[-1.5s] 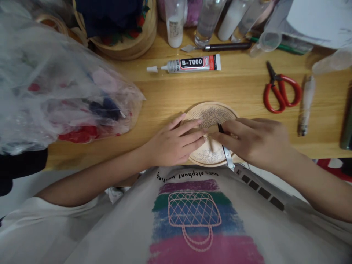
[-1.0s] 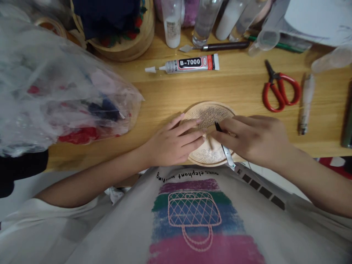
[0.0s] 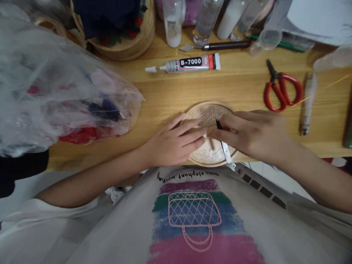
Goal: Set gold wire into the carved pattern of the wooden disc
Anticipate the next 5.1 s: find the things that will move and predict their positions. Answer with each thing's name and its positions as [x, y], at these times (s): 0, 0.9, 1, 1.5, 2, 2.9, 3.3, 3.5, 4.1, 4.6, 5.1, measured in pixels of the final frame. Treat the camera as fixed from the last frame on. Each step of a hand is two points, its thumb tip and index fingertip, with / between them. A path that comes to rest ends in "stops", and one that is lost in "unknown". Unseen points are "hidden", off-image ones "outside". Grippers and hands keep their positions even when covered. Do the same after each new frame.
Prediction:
right hand: [221, 126]/[218, 133] [220, 123]/[221, 135] [220, 123]/[221, 134] [220, 123]/[216, 132] [222, 122]/[221, 133] [227, 121]/[219, 132] [229, 122]/[218, 131] [228, 121]/[218, 131] [227, 123]/[220, 131] [228, 125]/[221, 135] [222, 128]/[218, 133]

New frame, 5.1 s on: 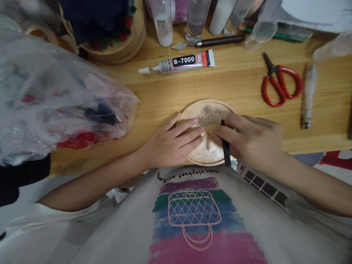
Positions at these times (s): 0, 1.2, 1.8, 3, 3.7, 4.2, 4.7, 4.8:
right hand: [219, 126]/[215, 132] [220, 128]/[214, 130] [220, 129]/[212, 129] [219, 129]/[217, 132] [216, 131]/[216, 132] [218, 135]/[215, 132] stops

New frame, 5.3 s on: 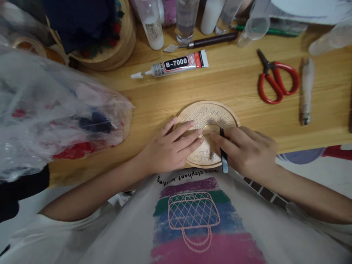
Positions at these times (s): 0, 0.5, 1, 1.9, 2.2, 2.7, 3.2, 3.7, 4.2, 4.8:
black tweezers: [223, 153] [223, 156] [222, 154] [237, 158] [256, 158] [232, 156] [227, 158] stops
thin gold wire: [209, 125] [209, 125] [209, 125] [215, 126] [218, 125] [215, 124] stops
right hand: [215, 138]/[212, 136] [216, 138]/[213, 136] [216, 140]/[212, 134] [230, 145]/[227, 140] [244, 146]/[247, 134] [227, 147]/[218, 139] [223, 146]/[214, 134] [219, 146]/[212, 135] [218, 147]/[212, 136] [219, 149]/[212, 137]

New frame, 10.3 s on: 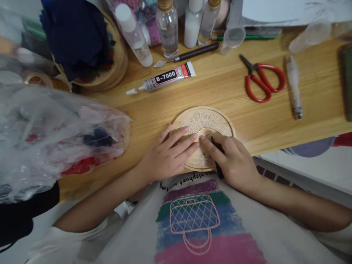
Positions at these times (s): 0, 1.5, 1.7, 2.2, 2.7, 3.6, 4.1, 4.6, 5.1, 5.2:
black tweezers: [218, 166] [219, 167] [219, 167] [218, 168] [219, 167] [221, 166] [222, 158] [219, 158] stops
left hand: [185, 157]/[199, 144] [185, 156]/[194, 138] [188, 157]/[194, 139] [190, 159]/[196, 144] [194, 165]/[199, 144] [196, 168]/[198, 141] [196, 168]/[198, 142] [194, 166]/[199, 141] stops
right hand: [212, 151]/[202, 139] [214, 151]/[203, 138] [214, 151]/[202, 138] [213, 150]/[203, 138] [212, 150]/[202, 138] [214, 153]/[202, 135] [220, 151]/[210, 145] [220, 152]/[205, 145] [217, 153]/[202, 149] [218, 152]/[204, 152]

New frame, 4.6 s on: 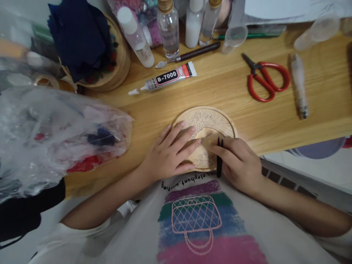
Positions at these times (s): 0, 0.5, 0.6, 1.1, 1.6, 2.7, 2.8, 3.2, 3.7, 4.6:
black tweezers: [219, 158] [217, 159] [217, 159] [215, 159] [210, 161] [215, 156] [216, 155] [259, 167] [267, 159] outside
thin gold wire: [208, 128] [208, 128] [208, 128] [209, 128] [210, 129] [208, 129] [208, 128] [211, 130] [215, 131] [246, 147]
left hand: [194, 166]/[199, 141] [194, 165]/[199, 141] [194, 164]/[199, 141] [192, 161]/[197, 138] [183, 154]/[200, 137] [190, 152]/[199, 138] [190, 152]/[199, 139] [189, 152]/[200, 139] [193, 157]/[201, 140] [194, 156]/[201, 140]
right hand: [221, 152]/[206, 145] [218, 153]/[203, 149] [219, 152]/[205, 152] [218, 152]/[207, 152] [214, 152]/[205, 156] [219, 147]/[206, 147] [219, 146]/[205, 147] [236, 142]/[226, 127] [234, 136]/[230, 132] outside

